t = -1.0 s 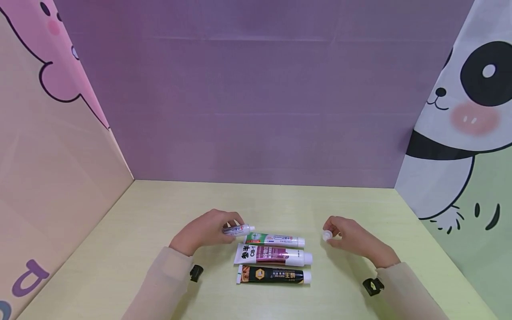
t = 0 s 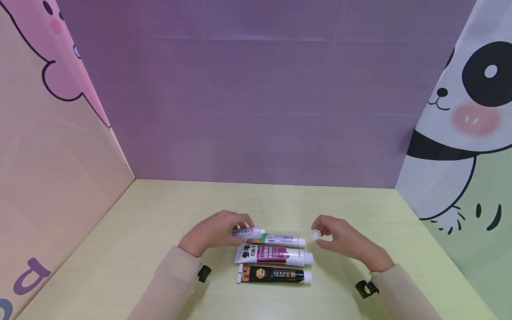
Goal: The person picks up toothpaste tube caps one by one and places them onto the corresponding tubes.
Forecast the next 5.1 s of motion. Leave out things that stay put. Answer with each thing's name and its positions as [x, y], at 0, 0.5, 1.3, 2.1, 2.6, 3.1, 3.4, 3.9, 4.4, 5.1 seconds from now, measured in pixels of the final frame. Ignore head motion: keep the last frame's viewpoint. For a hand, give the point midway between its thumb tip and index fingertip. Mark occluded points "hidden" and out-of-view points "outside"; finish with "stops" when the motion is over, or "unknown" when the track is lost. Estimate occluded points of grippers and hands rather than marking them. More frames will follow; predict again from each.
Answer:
green and white toothpaste tube: [239, 234] [245, 235] [255, 237] [264, 238] stops
small white toothpaste cap: [316, 235] [311, 238] [304, 239] [295, 239] stops
left hand: [242, 233] [248, 235] [257, 237] [265, 239] stops
right hand: [306, 235] [303, 238] [295, 238] [287, 239] [285, 240] [283, 240] [280, 236] [281, 233] [282, 237] [284, 240]

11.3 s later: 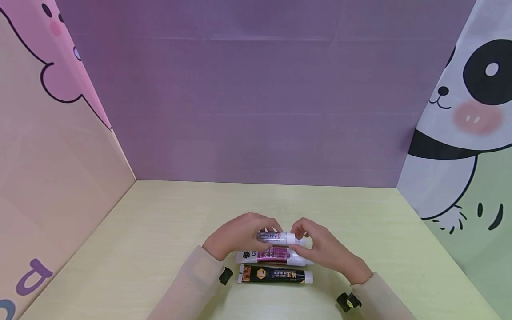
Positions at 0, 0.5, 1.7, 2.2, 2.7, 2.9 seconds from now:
green and white toothpaste tube: [266, 238] [265, 238] [270, 236] [271, 233] [275, 225] [276, 221]
small white toothpaste cap: [291, 239] [291, 238] [297, 238] [301, 236] [304, 228] [304, 224]
left hand: [268, 237] [268, 237] [256, 235] [248, 231] [250, 225] [252, 221]
right hand: [284, 239] [283, 239] [287, 240] [291, 237] [292, 229] [293, 225]

